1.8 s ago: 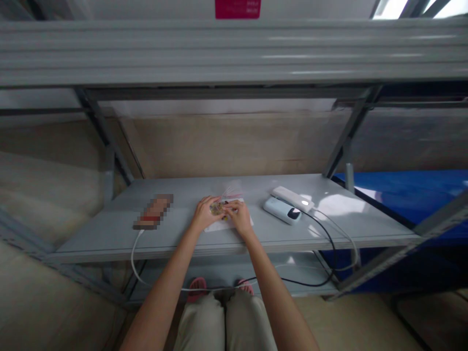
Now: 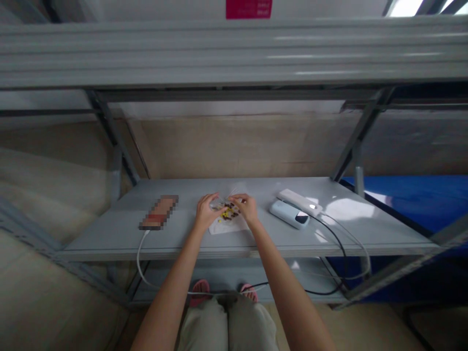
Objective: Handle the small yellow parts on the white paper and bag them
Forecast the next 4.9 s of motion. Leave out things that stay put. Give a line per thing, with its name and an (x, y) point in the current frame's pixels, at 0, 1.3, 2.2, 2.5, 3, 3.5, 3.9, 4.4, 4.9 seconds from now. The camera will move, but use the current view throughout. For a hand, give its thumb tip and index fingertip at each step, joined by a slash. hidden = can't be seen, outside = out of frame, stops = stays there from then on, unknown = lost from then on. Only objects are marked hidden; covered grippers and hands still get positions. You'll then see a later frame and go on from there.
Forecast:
small clear zip bag: (218, 207) (217, 215) (219, 218) (218, 220) (221, 221) (218, 212) (195, 187) (198, 191) (200, 194)
left hand: (226, 208)/(220, 194) (212, 201)/(213, 203) (219, 204)/(217, 207) (222, 205)/(221, 207) (221, 205)/(221, 210) (210, 195)/(212, 199) (200, 187)/(202, 187) (219, 194)/(219, 193) (226, 192)/(225, 196)
right hand: (230, 199)/(229, 198) (227, 207)/(226, 203) (228, 206)/(227, 206) (224, 207)/(224, 208) (224, 207)/(223, 210) (231, 199)/(227, 198) (238, 196)/(230, 200) (236, 197)/(228, 204) (235, 199)/(227, 204)

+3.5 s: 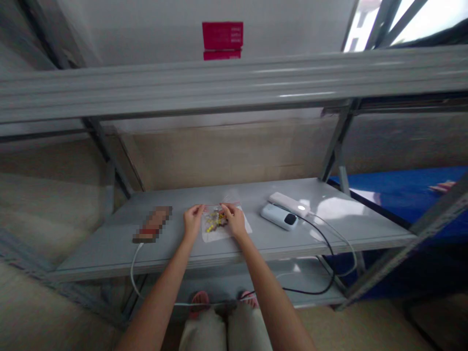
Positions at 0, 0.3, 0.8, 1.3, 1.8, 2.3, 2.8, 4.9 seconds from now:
small clear zip bag: (212, 219) (188, 196) (191, 200) (193, 204) stops
small clear zip bag: hidden hidden hidden (215, 198) (216, 220) stops
left hand: (202, 204)/(205, 208) (193, 197)/(194, 196) (212, 202)/(212, 201) (219, 199)/(218, 204) (216, 218)/(218, 219) (212, 219)/(214, 223) (214, 224)/(217, 209) unknown
right hand: (222, 206)/(220, 206) (229, 203)/(222, 208) (228, 204)/(221, 211) (227, 206)/(220, 211) (214, 214)/(212, 215) (215, 214)/(215, 222) (220, 214)/(216, 219) (218, 212)/(217, 210)

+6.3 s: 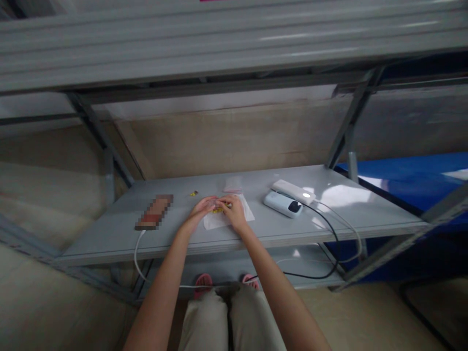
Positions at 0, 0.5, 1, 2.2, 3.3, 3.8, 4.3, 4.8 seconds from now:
small clear zip bag: (217, 208) (212, 207) (213, 207) (212, 207) (205, 204) (208, 207) (208, 208) (213, 211)
right hand: (220, 200)/(218, 201) (225, 207)/(224, 207) (224, 202)/(224, 202) (228, 200)/(228, 200) (225, 202)/(226, 203) (223, 212)/(224, 212) (223, 211)/(225, 210) (221, 201)/(220, 203)

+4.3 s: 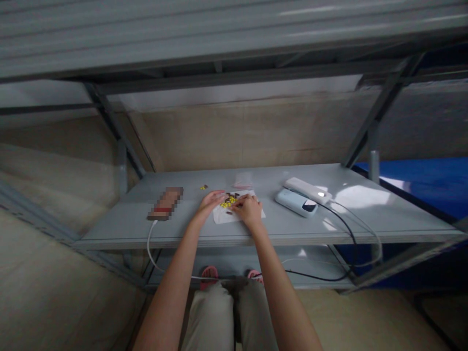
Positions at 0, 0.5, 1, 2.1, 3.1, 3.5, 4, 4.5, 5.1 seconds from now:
small clear zip bag: (218, 202) (222, 205) (213, 197) (222, 205) (219, 210) (224, 212) (223, 216) stops
left hand: (225, 197)/(224, 192) (229, 206)/(229, 197) (219, 194)/(219, 188) (228, 202)/(227, 194) (221, 199)/(220, 199) (222, 199)/(221, 200) (226, 203)/(226, 204) (224, 201)/(223, 201) (222, 200)/(225, 204)
right hand: (232, 206)/(234, 205) (231, 196)/(230, 198) (230, 203)/(231, 204) (237, 199)/(236, 200) (232, 202)/(230, 198) (234, 201)/(231, 198) (228, 204)/(228, 204) stops

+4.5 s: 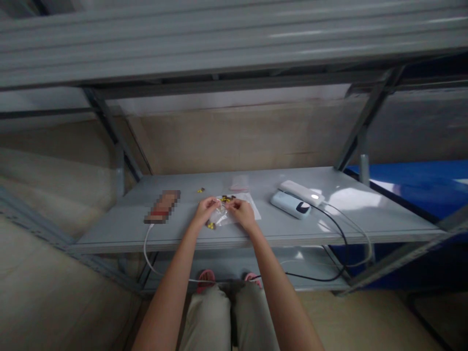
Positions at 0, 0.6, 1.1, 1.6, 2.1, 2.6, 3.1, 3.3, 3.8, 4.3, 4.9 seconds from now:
small clear zip bag: (217, 215) (218, 217) (194, 176) (195, 193) stops
small clear zip bag: hidden hidden hidden hidden (228, 174) (218, 213) (222, 215) (223, 215) (221, 214) stops
left hand: (221, 203)/(220, 204) (219, 203)/(222, 206) (195, 178)/(197, 176) (221, 187)/(224, 186) (223, 181)/(223, 182) (217, 210)/(223, 212) (221, 212)/(224, 212) (221, 211)/(224, 211) (220, 211)/(223, 211) (220, 212)/(222, 214) (217, 215)/(222, 197)
right hand: (227, 205)/(225, 206) (227, 204)/(226, 204) (232, 197)/(228, 198) (232, 198)/(227, 201) (233, 197)/(227, 199) (219, 209)/(217, 204) (221, 208)/(218, 208) (222, 207)/(220, 207) (221, 208)/(217, 205) (223, 207)/(220, 209) (225, 206)/(222, 208)

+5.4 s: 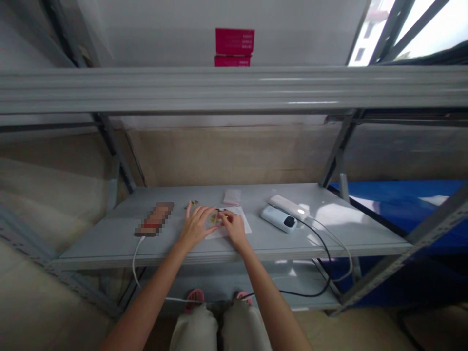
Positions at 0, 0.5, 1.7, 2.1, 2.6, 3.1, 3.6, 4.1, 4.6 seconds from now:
small clear zip bag: (214, 220) (207, 212) (206, 217) stops
left hand: (218, 226)/(216, 208) (215, 214)/(209, 202) (201, 205)/(213, 211) (201, 204)/(214, 212) (209, 212)/(214, 214) (207, 210)/(216, 213) (207, 211)/(215, 213) (211, 215)/(216, 214) (211, 214)/(216, 214)
right hand: (222, 213)/(218, 215) (224, 215)/(223, 213) (222, 215)/(222, 215) (224, 215)/(222, 216) (215, 211)/(213, 212) (226, 210)/(227, 211) (221, 210)/(220, 210) (225, 208)/(224, 207) (223, 210)/(222, 211)

